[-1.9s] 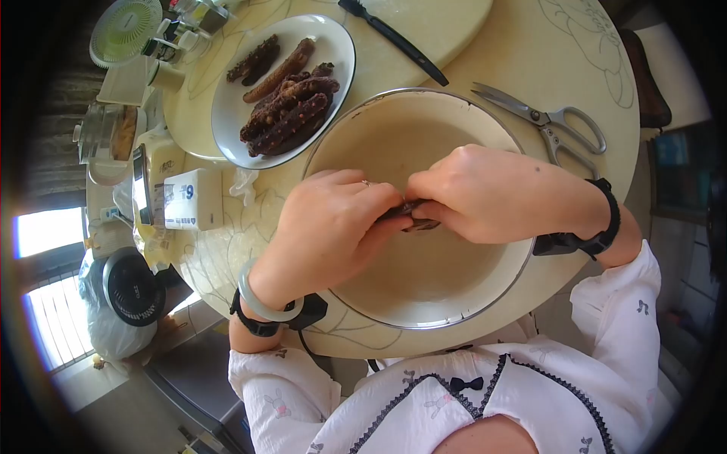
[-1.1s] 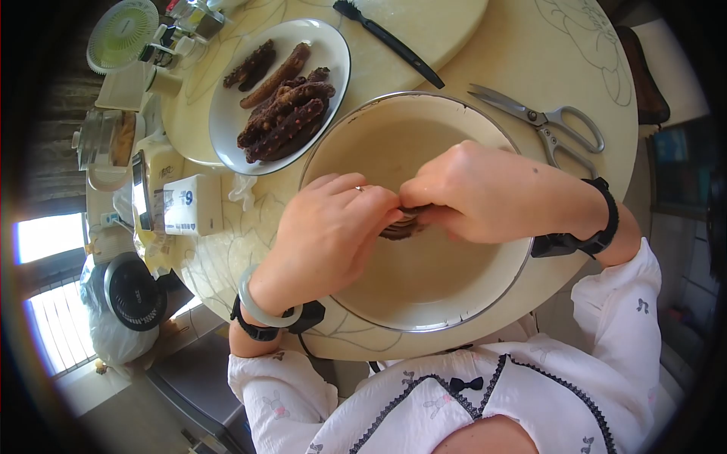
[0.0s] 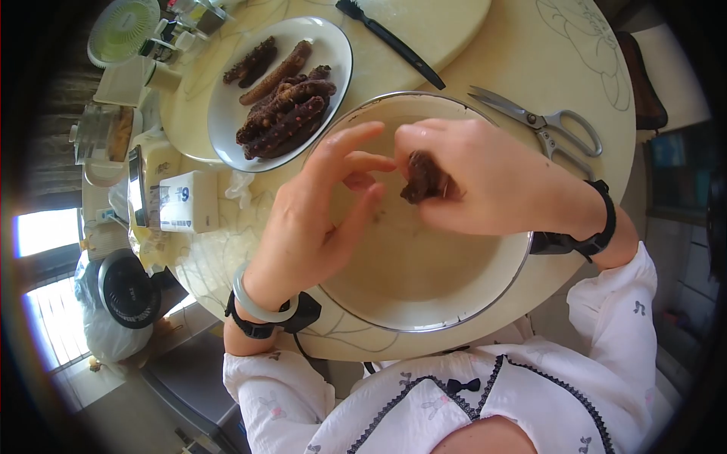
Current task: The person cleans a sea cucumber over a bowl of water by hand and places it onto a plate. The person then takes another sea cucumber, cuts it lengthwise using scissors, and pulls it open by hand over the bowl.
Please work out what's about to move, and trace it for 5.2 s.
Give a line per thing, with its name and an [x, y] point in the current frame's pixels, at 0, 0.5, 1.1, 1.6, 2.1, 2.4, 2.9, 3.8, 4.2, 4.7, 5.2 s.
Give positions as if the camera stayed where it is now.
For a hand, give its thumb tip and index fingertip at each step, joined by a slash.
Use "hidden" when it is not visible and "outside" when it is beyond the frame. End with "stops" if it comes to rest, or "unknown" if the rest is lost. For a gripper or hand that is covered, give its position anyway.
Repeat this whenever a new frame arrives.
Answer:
dark brown sea cucumber: [424, 178] [415, 182] [406, 216] [409, 221] [412, 215] [410, 209] [409, 215] [412, 220] [409, 221] [415, 220] [417, 216]
left hand: [371, 187]/[370, 127] [384, 204]/[386, 184] [377, 216]/[385, 201] [393, 218]/[382, 210] [383, 220]/[389, 206] [373, 216]/[390, 198] [375, 214]/[391, 185] [394, 231]/[389, 214] [382, 225]/[391, 208] [387, 222]/[390, 215] [391, 226]/[390, 212]
right hand: [423, 192]/[415, 165] [411, 197]/[411, 176] [444, 202]/[440, 195] [437, 207]/[422, 201] [429, 207]/[417, 198] [432, 202]/[427, 195] [437, 204]/[447, 195] [415, 216]/[445, 207] [424, 214]/[443, 200] [428, 216]/[440, 205] [432, 211]/[445, 198]

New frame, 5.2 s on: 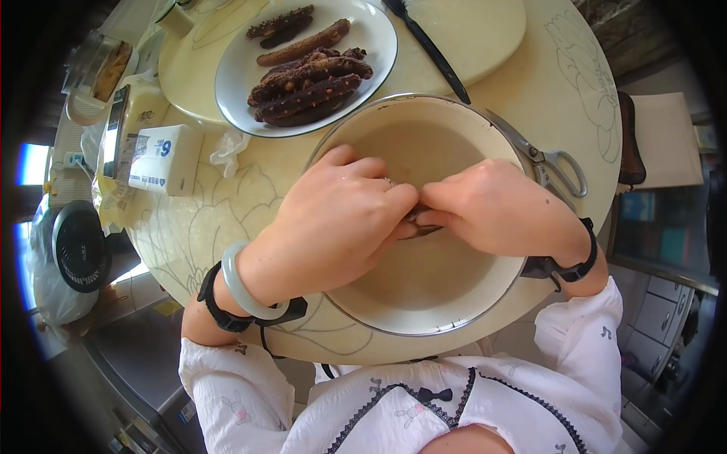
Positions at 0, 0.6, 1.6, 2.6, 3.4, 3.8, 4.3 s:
left hand: [393, 225]/[396, 211] [384, 219]/[402, 206] [392, 226]/[394, 216] [372, 221]/[396, 204] [386, 219]/[397, 204] [373, 214]/[397, 201] [389, 204]/[401, 196]

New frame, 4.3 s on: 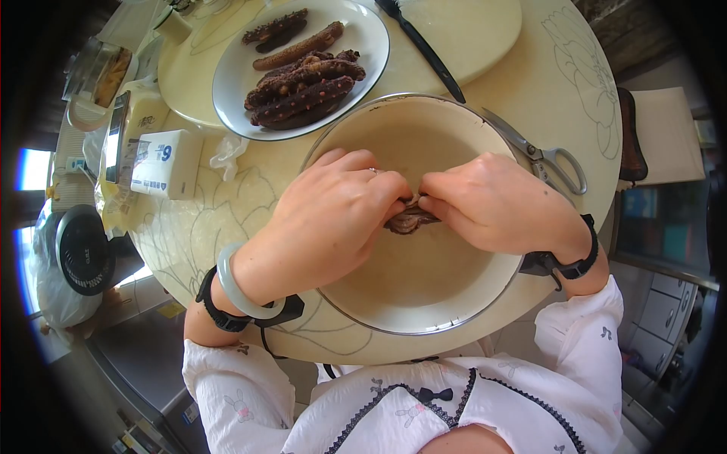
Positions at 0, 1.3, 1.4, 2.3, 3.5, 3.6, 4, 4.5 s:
left hand: [385, 205]/[396, 196] [390, 213]/[400, 190] [385, 213]/[403, 187] [386, 211]/[381, 202] [390, 222]/[399, 204] [393, 216]/[396, 202] [392, 202]/[401, 188] [386, 207]/[400, 165]
right hand: [433, 204]/[448, 200] [435, 199]/[433, 188] [437, 195]/[433, 183] [434, 206]/[441, 200] [439, 211]/[445, 201] [434, 213]/[438, 201] [420, 205]/[438, 186] [423, 204]/[426, 192]

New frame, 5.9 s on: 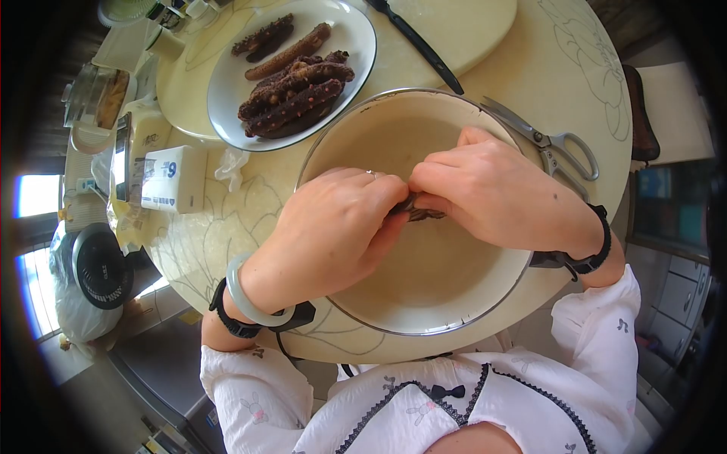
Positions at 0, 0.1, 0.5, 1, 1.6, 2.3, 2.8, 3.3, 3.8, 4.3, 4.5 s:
dark brown sea cucumber: [417, 209] [416, 209] [418, 219] [423, 208] [428, 217] [423, 210] [419, 205] [423, 194] [424, 199] stops
left hand: [394, 219]/[396, 201] [391, 218]/[393, 201] [380, 223]/[388, 211] [397, 233]/[423, 216] [401, 223]/[402, 219] [391, 229]/[396, 212] [394, 214]/[397, 194] [392, 199]/[396, 186] [399, 203]/[392, 167] [385, 197]/[375, 155] [383, 192]/[374, 154]
right hand: [423, 206]/[433, 195] [424, 209]/[434, 198] [431, 215]/[443, 205] [433, 202]/[442, 196] [426, 211]/[437, 200] [436, 205]/[446, 199] [430, 201]/[426, 188] [430, 197]/[429, 187] [437, 190]/[437, 184] [425, 184]/[408, 184] [427, 182]/[410, 177]

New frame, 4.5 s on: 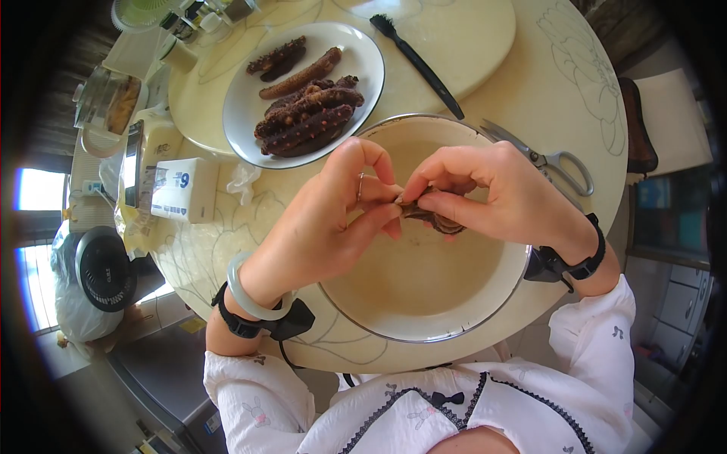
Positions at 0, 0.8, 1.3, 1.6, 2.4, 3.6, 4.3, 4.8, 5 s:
dark brown sea cucumber: [432, 217] [432, 214] [434, 222] [433, 226] [430, 223] [426, 224] [429, 223] [442, 225] [443, 228]
left hand: [389, 210]/[382, 175] [374, 231]/[394, 211] [406, 229]/[405, 213] [404, 240]/[403, 224] [391, 226]/[409, 205] [381, 224]/[398, 220] [380, 234]/[386, 224] [407, 245]/[406, 235] [400, 243]/[404, 238]
right hand: [429, 201]/[414, 196] [437, 215]/[426, 206] [432, 222]/[423, 191] [434, 230]/[431, 204] [437, 222]/[437, 196] [432, 216]/[423, 210] [434, 221]/[425, 212] [438, 223]/[432, 211] [438, 226]/[438, 208]

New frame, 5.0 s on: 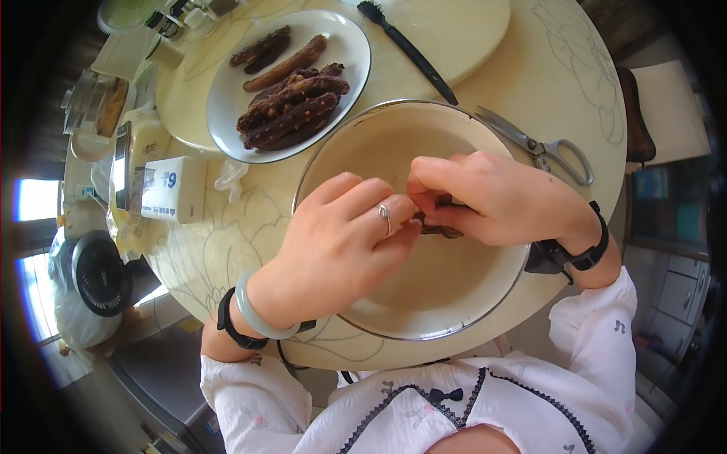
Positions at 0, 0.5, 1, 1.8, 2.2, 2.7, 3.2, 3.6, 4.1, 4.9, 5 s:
dark brown sea cucumber: [438, 221] [429, 222] [434, 222] [425, 219] [415, 220] [415, 214] [426, 201] [424, 205] [426, 208] stops
left hand: [393, 237]/[397, 233] [381, 248]/[389, 230] [393, 248]/[407, 238] [383, 236]/[389, 218] [384, 221]/[392, 215] [382, 210]/[388, 202] [400, 213]/[395, 196] [389, 214]/[395, 193] stops
right hand: [433, 218]/[432, 199] [432, 219]/[430, 202] [434, 219]/[431, 193] [434, 212]/[431, 195] [428, 215]/[432, 213] [423, 207]/[414, 203] [433, 206]/[417, 194] [431, 207]/[418, 192] [433, 208]/[422, 195] [433, 207]/[426, 188] [433, 207]/[426, 188]

